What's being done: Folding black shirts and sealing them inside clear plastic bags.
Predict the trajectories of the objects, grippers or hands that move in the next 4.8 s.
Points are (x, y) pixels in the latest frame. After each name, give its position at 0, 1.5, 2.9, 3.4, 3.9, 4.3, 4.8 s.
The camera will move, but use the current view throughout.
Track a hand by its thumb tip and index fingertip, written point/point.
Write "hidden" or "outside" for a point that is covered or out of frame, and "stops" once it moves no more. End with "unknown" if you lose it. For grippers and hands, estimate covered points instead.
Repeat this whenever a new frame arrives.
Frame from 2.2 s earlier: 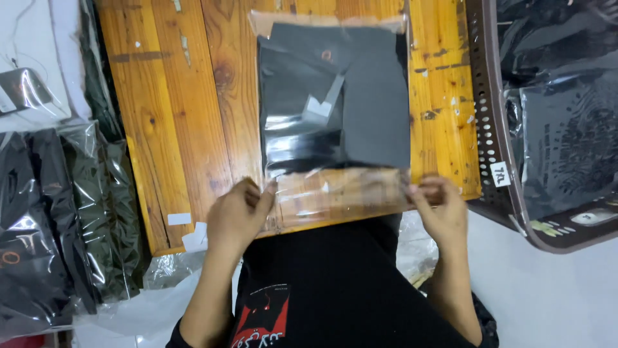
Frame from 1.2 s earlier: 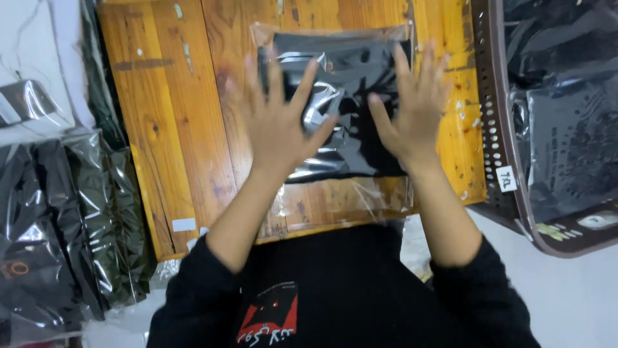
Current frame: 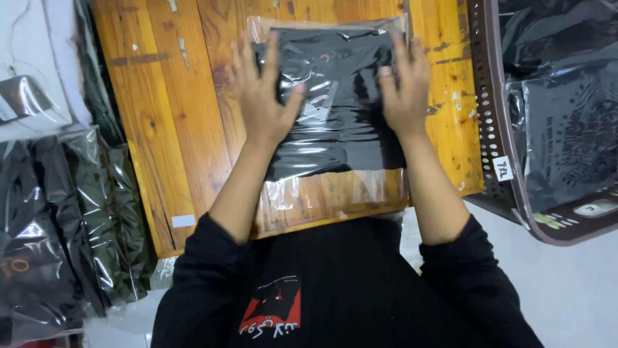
left hand: (303, 82)/(272, 34) (325, 139)/(312, 97) (330, 79)/(316, 38) (305, 70)/(280, 30) (312, 141)/(294, 102) (274, 136)/(239, 102) (289, 139)/(285, 123)
right hand: (385, 67)/(394, 31) (329, 133)/(356, 83) (320, 87)/(331, 42) (355, 66)/(365, 27) (351, 131)/(369, 90) (376, 138)/(388, 109) (321, 177)/(324, 149)

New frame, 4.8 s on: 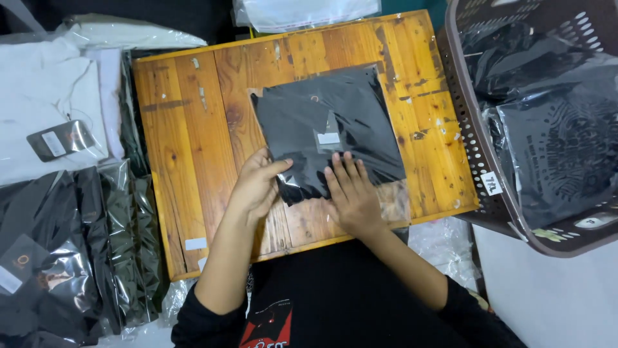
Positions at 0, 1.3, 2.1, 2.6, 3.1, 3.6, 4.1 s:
plain black shirt in clear bag: (328, 133) (307, 105) (320, 124) (323, 132) (326, 138) stops
left hand: (292, 160)/(288, 148) (331, 180)/(325, 144) (310, 234)/(315, 224) (308, 238)/(314, 225) (312, 235)/(317, 224) (321, 237)/(317, 225) (322, 237)/(316, 225)
right hand: (321, 195)/(322, 168) (347, 126)/(345, 94) (322, 242)/(316, 231) (338, 249)/(339, 247) (325, 248)/(317, 239) (330, 250)/(319, 238) (331, 246)/(322, 239)

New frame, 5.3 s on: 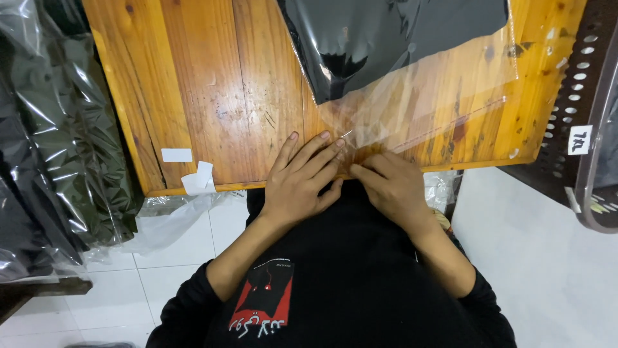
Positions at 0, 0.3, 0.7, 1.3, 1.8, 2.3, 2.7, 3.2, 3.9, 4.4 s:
plain black shirt in clear bag: (391, 27) (392, 26) (389, 19) (373, 16) outside outside outside outside stops
thin adhesive backing strip: (430, 133) (433, 130) (463, 162) hidden hidden hidden hidden hidden hidden hidden
left hand: (342, 175)/(342, 157) (343, 174)/(344, 156) (342, 178)/(335, 164) (304, 191)/(282, 155) (267, 113)/(264, 115) (277, 117)/(272, 119) (278, 119)/(258, 99) (274, 121)/(257, 103) (284, 137)/(286, 126) (285, 115)/(279, 109)
right hand: (357, 168)/(349, 167) (363, 169)/(349, 170) (511, 186)/(509, 176) (603, 216)/(601, 218) (479, 88)/(471, 95) (473, 92)/(464, 89) (470, 84)/(475, 69) (466, 96)/(480, 77) (466, 124)/(461, 106) (464, 81)/(464, 84)

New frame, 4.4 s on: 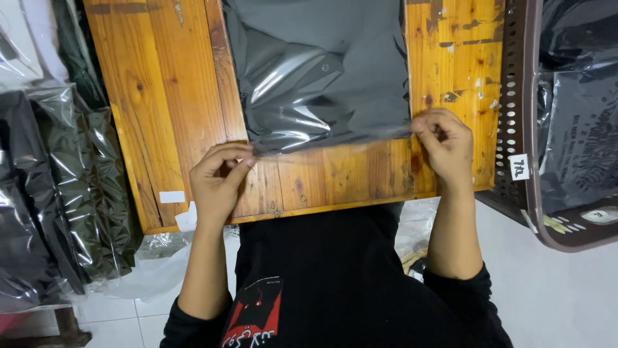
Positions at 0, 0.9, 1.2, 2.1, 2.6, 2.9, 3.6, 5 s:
left hand: (259, 158)/(254, 154) (250, 134)/(245, 132) (252, 136)/(248, 130) (250, 116)/(246, 113) (220, 115)/(220, 107) (325, 112)/(316, 71) (309, 106)/(280, 39) (294, 85)/(253, 42)
right hand: (411, 123)/(412, 125) (420, 91)/(418, 91) (410, 86)/(411, 84) (409, 88)/(413, 84) (430, 86)/(438, 70) (346, 95)/(360, 51) (364, 72)/(381, 29) (394, 66)/(396, 28)

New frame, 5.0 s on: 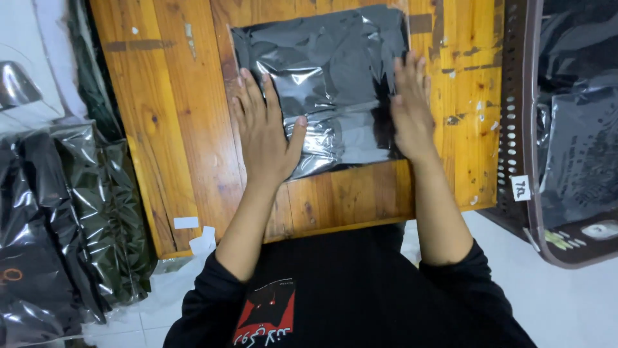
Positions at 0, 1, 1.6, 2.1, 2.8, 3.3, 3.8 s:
plain black shirt in clear bag: (323, 93) (333, 166) (333, 125) (332, 123) (333, 121) (302, 143) outside
left hand: (302, 113)/(263, 75) (271, 175)/(237, 106) (324, 141)/(312, 93) (321, 125)/(302, 89) (260, 100)/(239, 74) (236, 149)/(224, 135) outside
right hand: (399, 98)/(399, 58) (365, 192)/(375, 162) (338, 133)/(352, 92) (354, 113)/(362, 77) (407, 123)/(419, 107) (366, 153)/(376, 133) (109, 240)/(72, 198)

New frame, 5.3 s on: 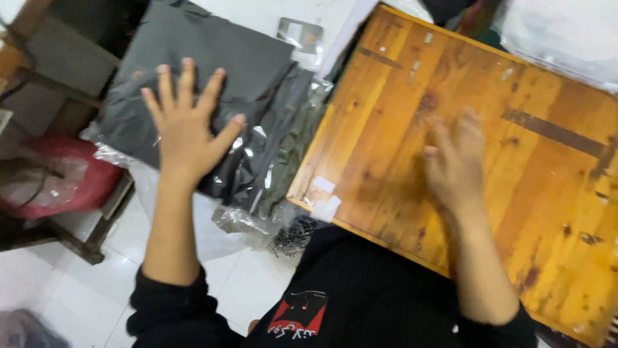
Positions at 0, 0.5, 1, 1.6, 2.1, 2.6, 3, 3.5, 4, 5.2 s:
plain black shirt in clear bag: (198, 97) (342, 90) stops
printed black shirt in clear bag: outside outside outside outside outside (587, 300) (557, 251) (478, 178) (477, 197) (447, 191)
white paper sticker scraps: (325, 208) hidden hidden hidden hidden hidden (392, 211) (368, 187) (375, 203) (352, 146)
left hand: (243, 116)/(222, 70) (427, 167)/(441, 129) (562, 254)/(583, 244) outside outside outside (487, 218)/(494, 210) (412, 169)/(408, 158) (396, 190)/(414, 192) (378, 146)/(387, 133)
right hand: (429, 147)/(436, 122) (537, 248)/(571, 236) (582, 318)/(596, 309) outside outside outside outside (571, 196)/(601, 188) (584, 188)/(608, 183) (543, 251)/(544, 242)

